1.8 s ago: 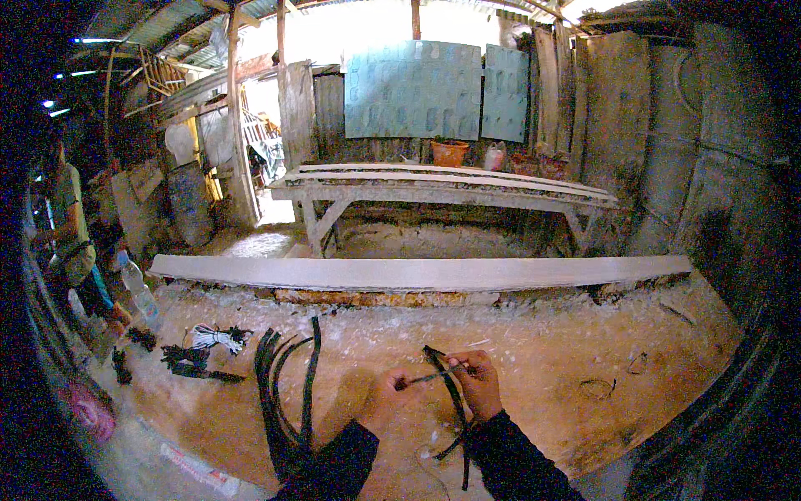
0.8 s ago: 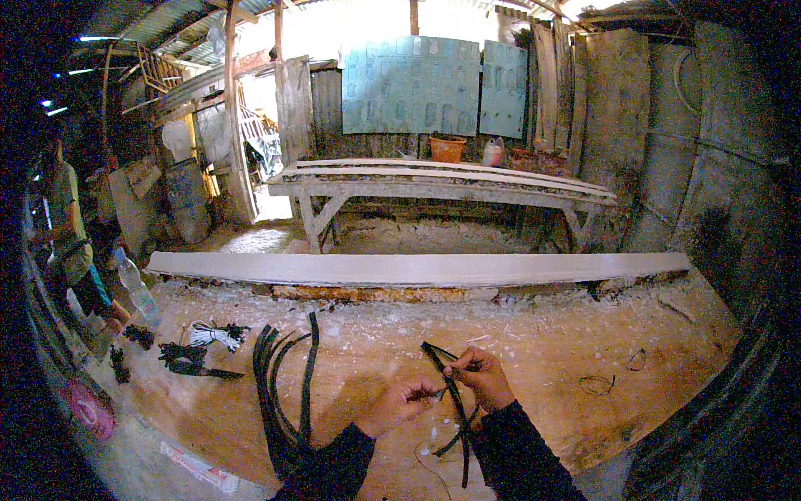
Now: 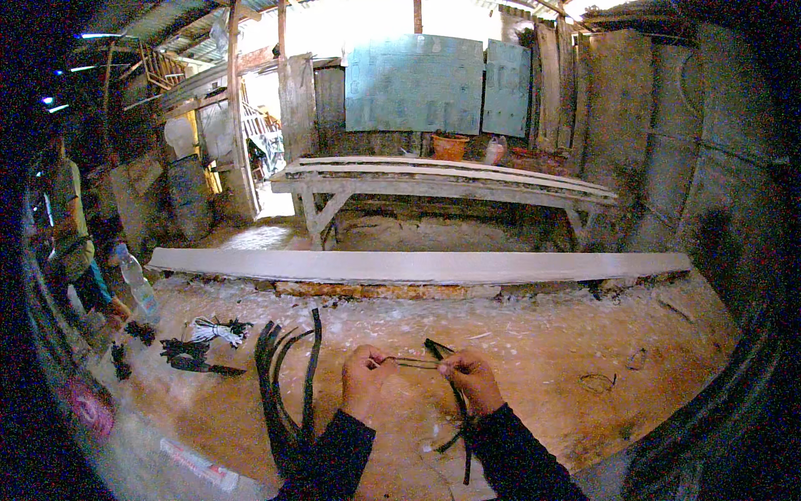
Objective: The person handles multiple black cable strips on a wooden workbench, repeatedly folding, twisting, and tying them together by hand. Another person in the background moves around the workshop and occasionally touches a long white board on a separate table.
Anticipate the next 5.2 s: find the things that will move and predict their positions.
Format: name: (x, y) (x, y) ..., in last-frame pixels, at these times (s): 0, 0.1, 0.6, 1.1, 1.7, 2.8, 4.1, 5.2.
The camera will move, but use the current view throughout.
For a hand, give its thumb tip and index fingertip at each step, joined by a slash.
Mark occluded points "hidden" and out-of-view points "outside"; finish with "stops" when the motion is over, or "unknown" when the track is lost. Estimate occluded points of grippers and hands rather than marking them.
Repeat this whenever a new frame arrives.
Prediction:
thin black cable strip twisted into a small loop: (414, 363) (403, 370) (419, 377) (447, 382) (403, 377) (434, 374) (442, 386) (398, 387)
left hand: (393, 361)/(387, 361) (383, 357)/(378, 356) (411, 375)/(410, 371) (445, 405)/(434, 402) (386, 359)/(382, 357) (428, 384)/(418, 389) (441, 408)/(437, 405) (396, 363)/(388, 370)
right hand: (444, 370)/(441, 367) (429, 389)/(423, 384) (431, 392)/(435, 390) (468, 352)/(467, 349) (421, 400)/(417, 391) (457, 359)/(458, 351) (454, 359)/(459, 360) (405, 416)/(399, 408)

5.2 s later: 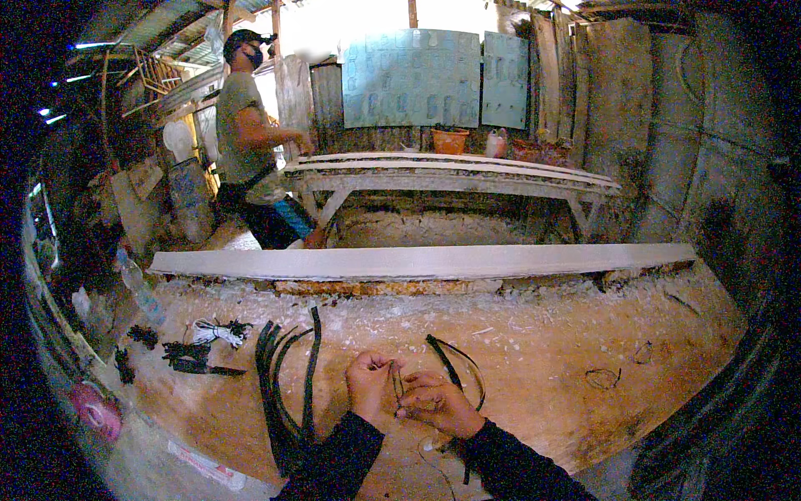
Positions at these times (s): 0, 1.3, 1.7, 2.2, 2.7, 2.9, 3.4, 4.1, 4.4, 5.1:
thin black cable strip twisted into a small loop: (398, 386) (442, 369) (400, 369) (401, 379) (449, 381) (455, 384) (414, 363) (398, 368) (386, 377) (402, 389)
left hand: (397, 361)/(388, 368) (438, 387)/(436, 390) (386, 355)/(382, 352) (393, 360)/(390, 357) (445, 396)/(447, 394) (450, 404)/(451, 405) (398, 357)/(402, 358) (382, 349)/(380, 353) (373, 346)/(375, 351) (391, 357)/(386, 351)
right hand: (406, 415)/(399, 407) (459, 360)/(456, 349) (423, 391)/(421, 385) (414, 402)/(415, 396) (455, 359)/(462, 360) (457, 354)/(461, 355) (439, 367)/(443, 365) (424, 379)/(427, 378) (410, 397)/(413, 398) (452, 386)/(463, 376)

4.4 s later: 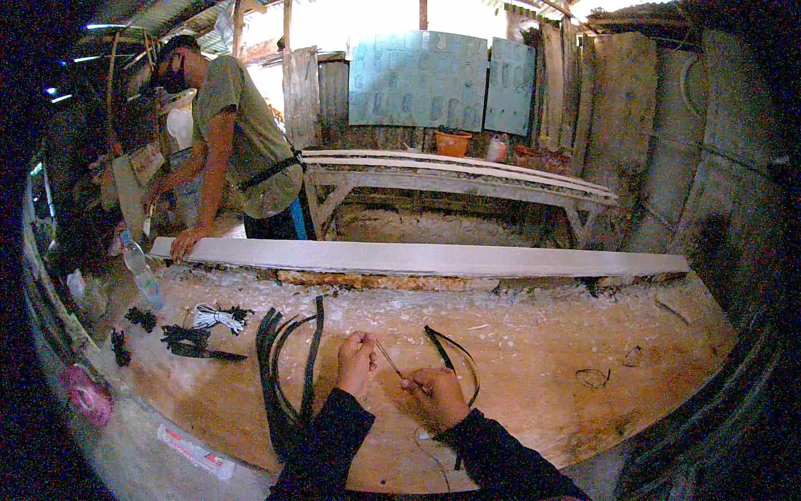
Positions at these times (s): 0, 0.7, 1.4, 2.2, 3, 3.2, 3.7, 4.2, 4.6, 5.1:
thin black cable strip twisted into a small loop: (390, 361) (405, 375) (414, 378) stops
long flat black cable strip: (447, 364) (447, 364) (455, 396) (422, 400) (413, 342) (415, 336) (429, 328) (420, 320) (420, 317) (417, 326)
left hand: (373, 336)/(374, 341) (390, 348)/(385, 342) (403, 363)/(406, 353) (407, 369)/(414, 364) (365, 333)/(363, 333) (363, 330)/(362, 331) (366, 332)/(368, 324) (350, 324)/(351, 315) (354, 325)/(356, 317) (354, 326)/(357, 318)
right hand: (408, 386)/(411, 388) (448, 379)/(458, 370) (448, 372)/(453, 365) (422, 375)/(429, 371) (451, 372)/(459, 378) (458, 351)/(464, 369) (488, 325)/(485, 341) (474, 328)/(468, 333) (488, 326)/(477, 317) (479, 331)/(470, 334)

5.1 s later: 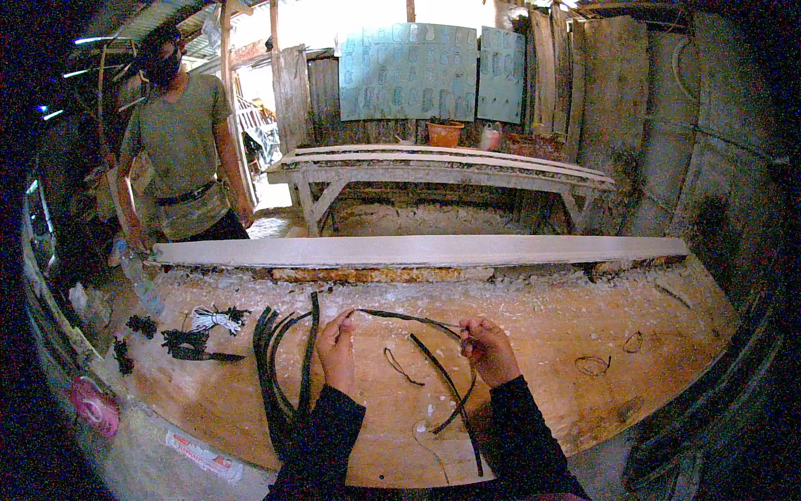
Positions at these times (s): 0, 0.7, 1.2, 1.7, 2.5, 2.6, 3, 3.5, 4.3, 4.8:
long flat black cable strip: (409, 318) (379, 344) (384, 337) (405, 326) (425, 330) (424, 330) (423, 320) (409, 323) (412, 325) (424, 321)
left hand: (348, 321)/(351, 313) (329, 320)/(333, 310) (333, 320)/(335, 311) (344, 322)/(345, 315) (370, 338)/(370, 331) (369, 339)/(369, 331) (372, 341)/(369, 340) (415, 356)/(414, 356) (416, 355)/(420, 359) (425, 366)/(425, 355)
right hand: (473, 322)/(465, 324) (435, 375)/(427, 369) (445, 368)/(441, 367) (479, 342)/(472, 340) (494, 339)/(489, 332) (494, 339)/(489, 332) (484, 337)/(480, 333) (428, 356)/(426, 356) (424, 361)/(427, 356) (425, 356)/(430, 350)

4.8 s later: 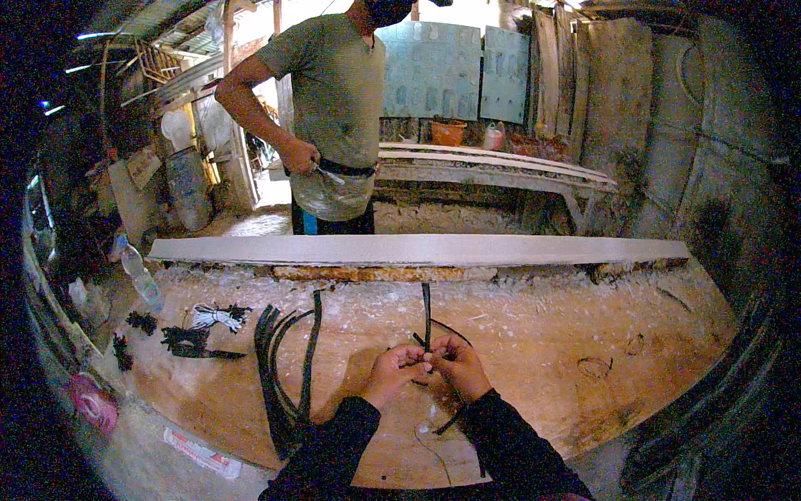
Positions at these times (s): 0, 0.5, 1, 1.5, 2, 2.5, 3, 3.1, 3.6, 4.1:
long flat black cable strip: (427, 321) (448, 327) (459, 351) (424, 321) (401, 319) (402, 318) (422, 316) stops
left hand: (427, 365)/(428, 355) (430, 373)/(430, 362) (430, 381)/(432, 370) (421, 364)/(422, 356) (411, 355)/(411, 349) (410, 353)/(411, 346) stops
right hand: (428, 356)/(433, 350) (439, 348)/(436, 347) (480, 321)/(479, 321) (452, 342)/(455, 332) (424, 369)/(421, 362) (423, 366)/(422, 361) (421, 366)/(421, 362) (421, 366)/(421, 360) stops

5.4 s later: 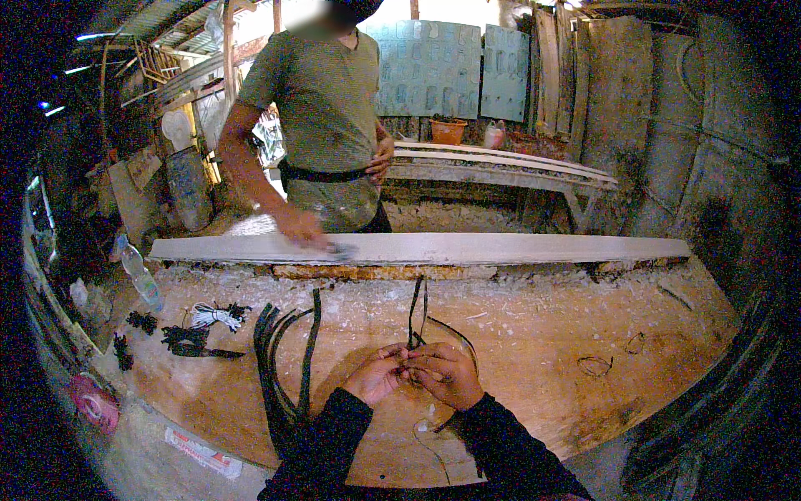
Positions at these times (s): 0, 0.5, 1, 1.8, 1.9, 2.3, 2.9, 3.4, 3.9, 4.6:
long flat black cable strip: (417, 314) (381, 329) (371, 350) (394, 328) (408, 318) (426, 324) (449, 332) (422, 355) (435, 351) (446, 339)
left hand: (402, 353)/(409, 349) (400, 348)/(406, 349) (413, 357)/(415, 351) (413, 356)/(411, 351) (413, 354)/(411, 347) (408, 358)/(409, 340) (413, 357)/(408, 336) (417, 359)/(413, 343) (417, 357)/(402, 338) (414, 356)/(402, 325)
right hand: (417, 374)/(408, 362) (415, 369)/(412, 361) (428, 353)/(424, 352) (426, 353)/(423, 353) (422, 355)/(423, 356) (422, 372)/(414, 362) (425, 361)/(424, 353) (428, 351)/(427, 352) (425, 352)/(424, 352) (422, 360)/(424, 352)

